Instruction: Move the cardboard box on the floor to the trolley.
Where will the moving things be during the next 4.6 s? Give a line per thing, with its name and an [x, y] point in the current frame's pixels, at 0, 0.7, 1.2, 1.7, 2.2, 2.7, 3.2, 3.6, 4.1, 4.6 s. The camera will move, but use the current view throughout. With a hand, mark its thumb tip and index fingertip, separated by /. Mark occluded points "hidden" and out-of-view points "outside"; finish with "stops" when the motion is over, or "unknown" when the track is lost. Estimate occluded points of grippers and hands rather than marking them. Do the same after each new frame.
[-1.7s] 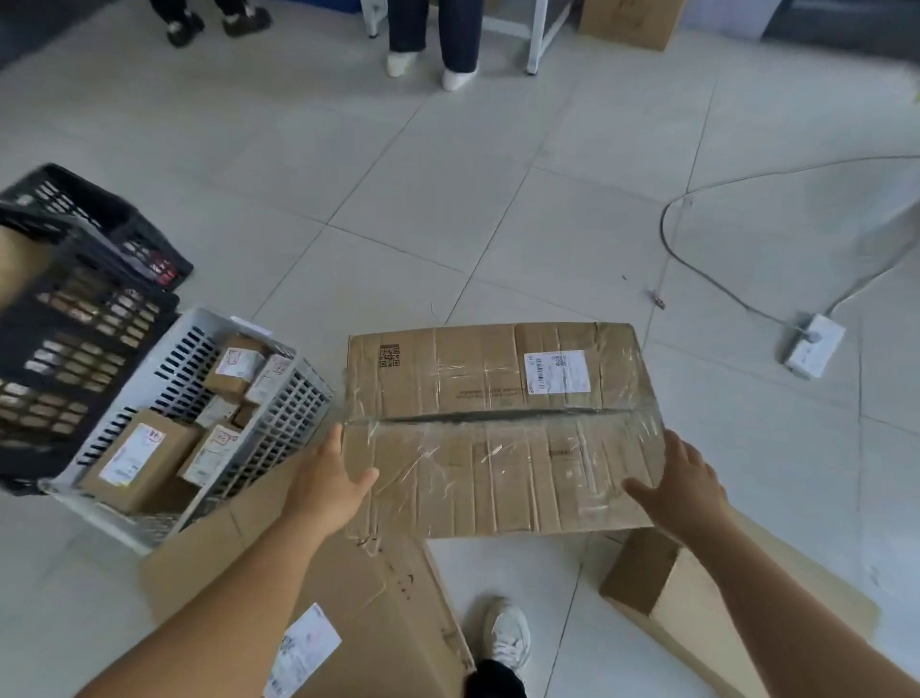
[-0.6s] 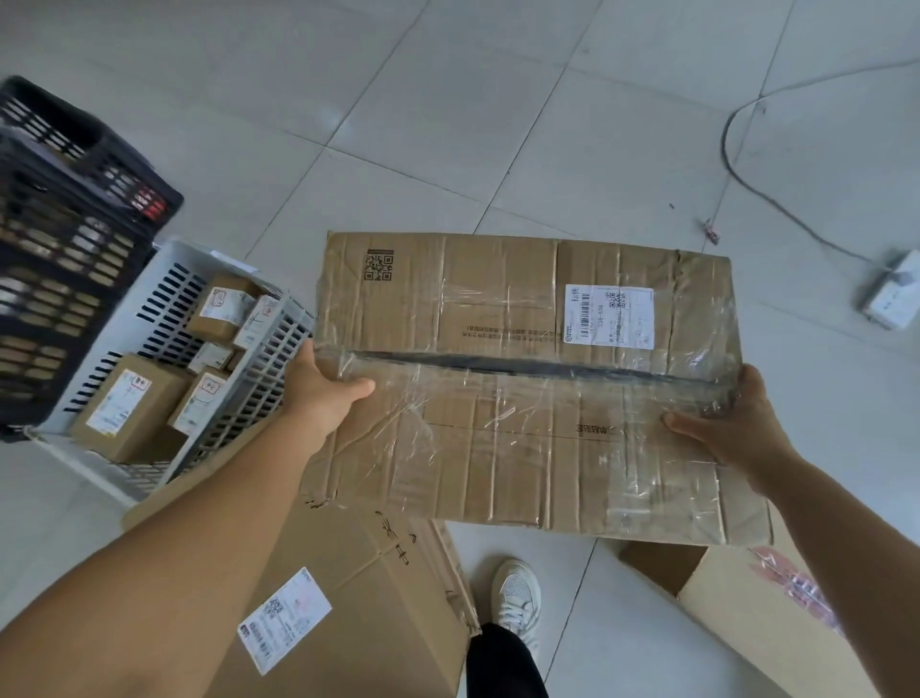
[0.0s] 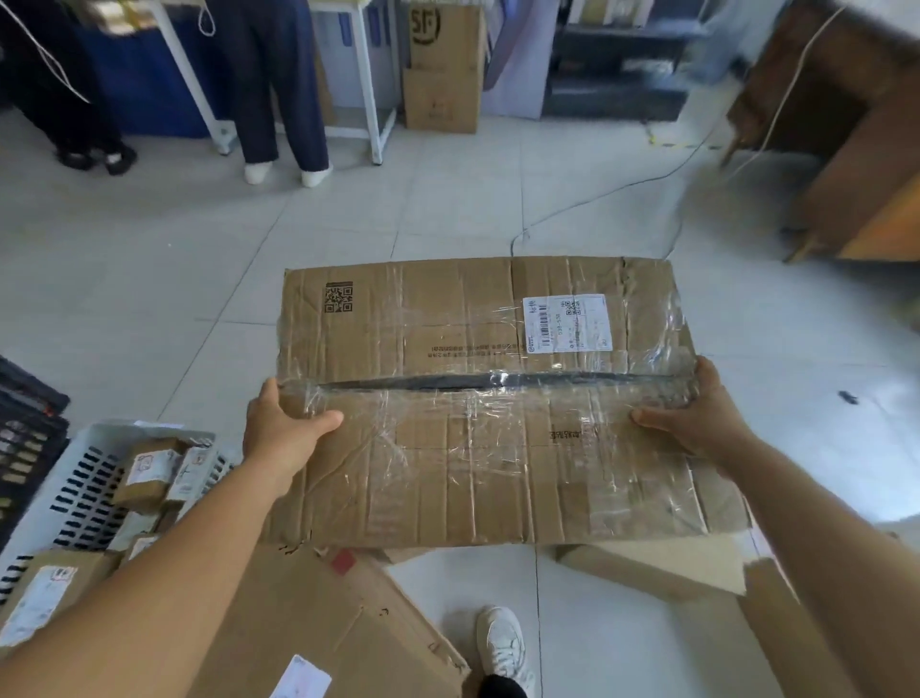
crumpled cardboard box with clear tape: [492, 399] outside hidden hidden hidden hidden hidden hidden hidden hidden
left hand: [340, 410]/[268, 373] [765, 403]/[676, 309] outside unknown
right hand: [623, 415]/[671, 370] outside unknown

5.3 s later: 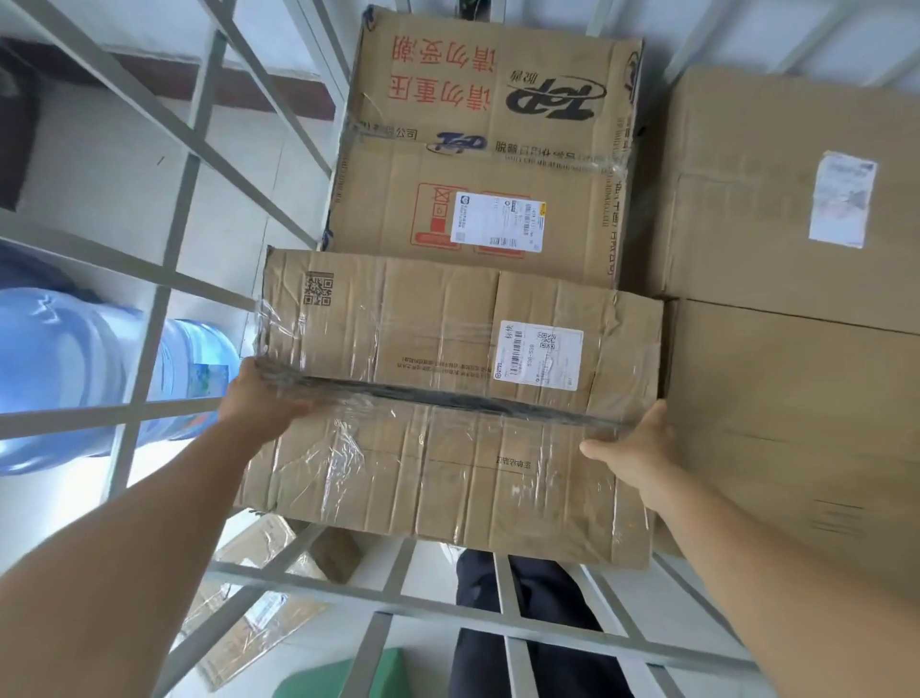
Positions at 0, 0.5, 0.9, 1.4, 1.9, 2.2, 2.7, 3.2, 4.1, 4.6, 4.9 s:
crumpled cardboard box with clear tape: [453, 403] [457, 404] [450, 445] [450, 445] [450, 445] [450, 445] [450, 445] hidden hidden hidden hidden
left hand: [316, 413]/[273, 377] [325, 417]/[271, 356] [338, 407]/[289, 314] [175, 620]/outside unknown
right hand: [585, 440]/[666, 397] [583, 443]/[660, 389] [587, 439]/[637, 329] [645, 525]/[730, 167] unknown

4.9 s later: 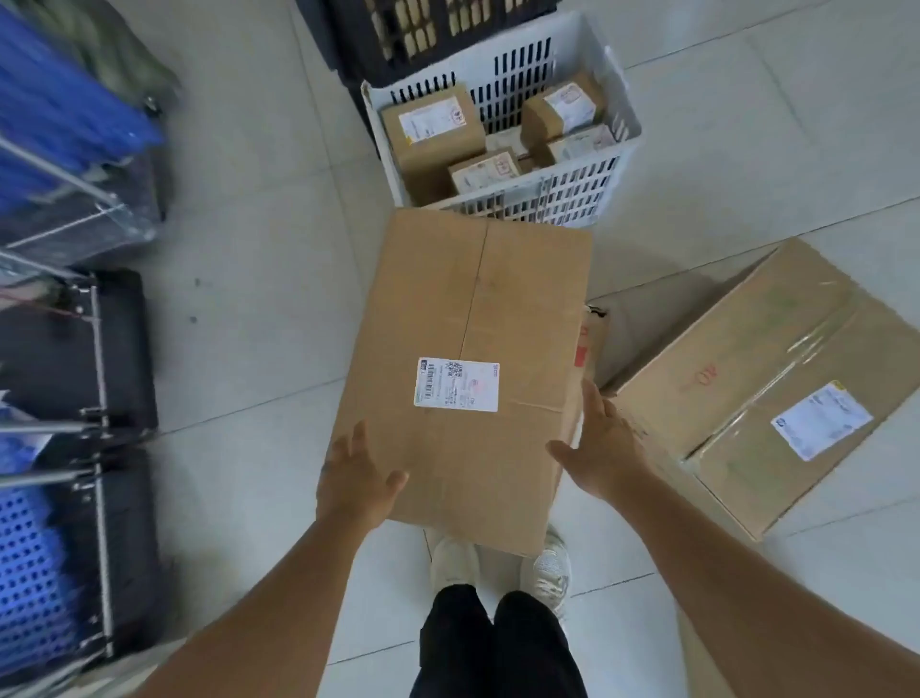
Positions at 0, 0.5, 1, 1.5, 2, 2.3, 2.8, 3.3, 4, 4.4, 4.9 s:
large plain cardboard box with white label: [463, 377] [456, 374] [440, 381] [445, 379] [443, 377] [432, 398] [304, 455] outside hidden hidden hidden
left hand: [404, 466]/[355, 417] [406, 475]/[358, 427] [404, 482]/[354, 460] [418, 475]/[345, 496] [413, 482]/[369, 511] [391, 512]/[344, 541] [190, 687]/outside unknown
right hand: [548, 437]/[592, 374] [492, 462]/[538, 403] [487, 391]/[492, 330] [498, 309]/[486, 232] [495, 306]/[487, 224] [490, 315]/[483, 228] [397, 328]/[402, 179] unknown

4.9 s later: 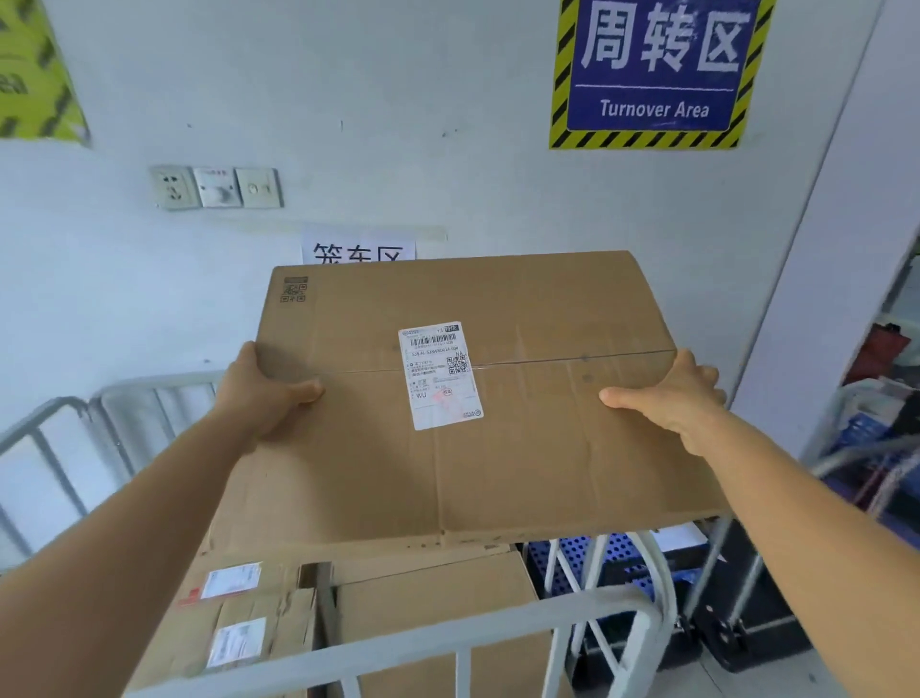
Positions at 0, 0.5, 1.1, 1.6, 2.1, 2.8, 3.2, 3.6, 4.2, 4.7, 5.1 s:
large plain cardboard box with white label: [467, 391] [410, 432] [419, 486] [426, 490] [429, 496] [417, 497] stops
left hand: [323, 386]/[282, 363] [308, 430]/[281, 414] [340, 484]/[306, 471] [357, 492]/[336, 477] [366, 504]/[344, 486] [409, 478]/[396, 454] [446, 482]/[445, 448] [532, 532]/[545, 478] outside unknown
right hand: [599, 393]/[678, 356] [493, 413]/[545, 387] [482, 464]/[520, 441] [479, 475]/[510, 453] [480, 487]/[510, 466] [463, 478]/[479, 447] [488, 493]/[518, 458] [575, 577]/[633, 539] outside unknown

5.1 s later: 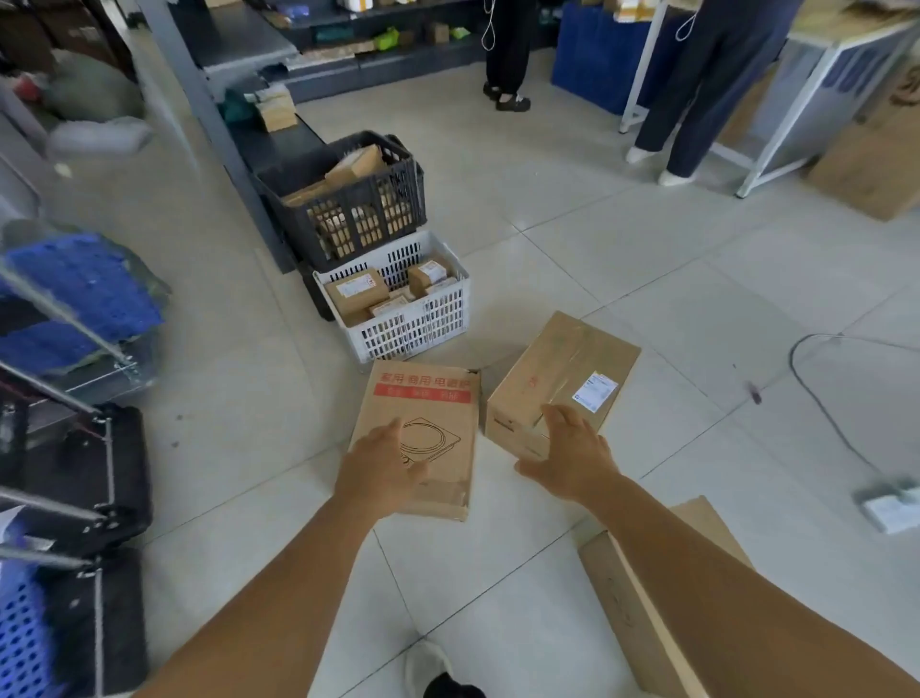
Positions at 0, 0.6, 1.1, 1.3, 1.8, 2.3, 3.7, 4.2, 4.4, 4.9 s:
induction cooker box with red stripe: [417, 436] [417, 436] [417, 436] [417, 436] [416, 432] [406, 442] [264, 348] [141, 342] [8, 414] hidden
left hand: [429, 458]/[398, 411] [352, 405]/[314, 389] [385, 417]/[345, 423] [394, 437]/[360, 448] [419, 483]/[383, 499] [390, 495]/[357, 507] [217, 460]/[121, 495] [40, 566]/outside outside unknown
right hand: [514, 458]/[544, 399] [433, 362]/[444, 323] [434, 358]/[430, 334] [434, 376]/[430, 352] [441, 398]/[431, 370] [435, 410]/[429, 376] [320, 291]/[310, 250] [198, 245]/[169, 206] [88, 275]/[47, 219] outside

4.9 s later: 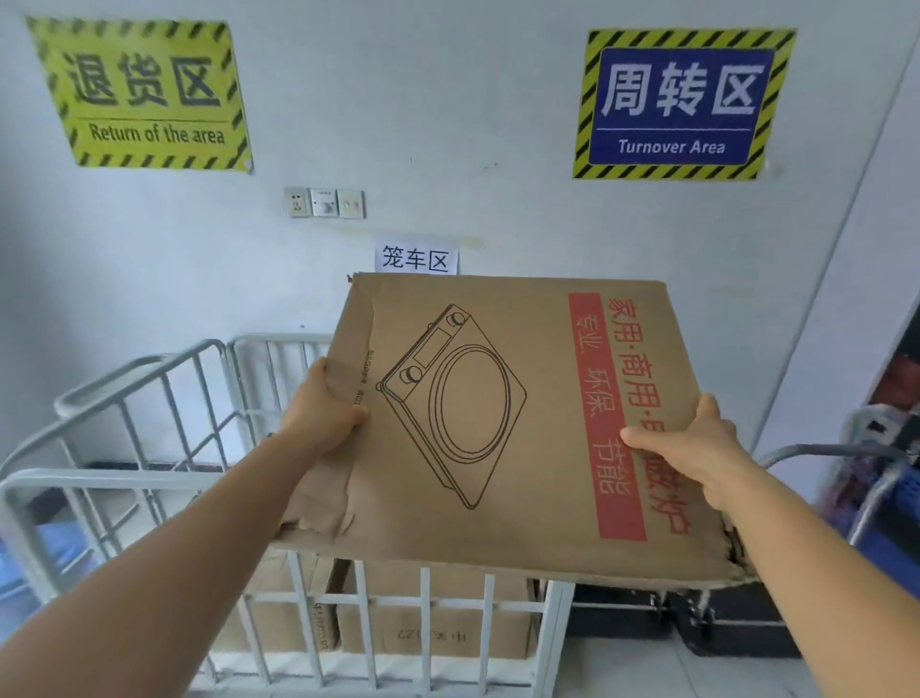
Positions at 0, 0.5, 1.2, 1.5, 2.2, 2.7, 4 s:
induction cooker box with red stripe: [510, 420] [378, 374] [300, 365] [274, 383] [260, 416] [280, 425] [281, 409]
left hand: [366, 408]/[325, 358] [259, 379]/[227, 342] [214, 371]/[186, 348] [196, 383]/[176, 363] [194, 416]/[179, 402] [225, 424]/[213, 411] [260, 425]/[258, 408]
right hand: [614, 429]/[674, 410] [460, 376]/[503, 356] [358, 362]/[392, 348] [325, 381]/[361, 370] [305, 417]/[338, 410] [319, 429]/[350, 419] [298, 429]/[324, 407]

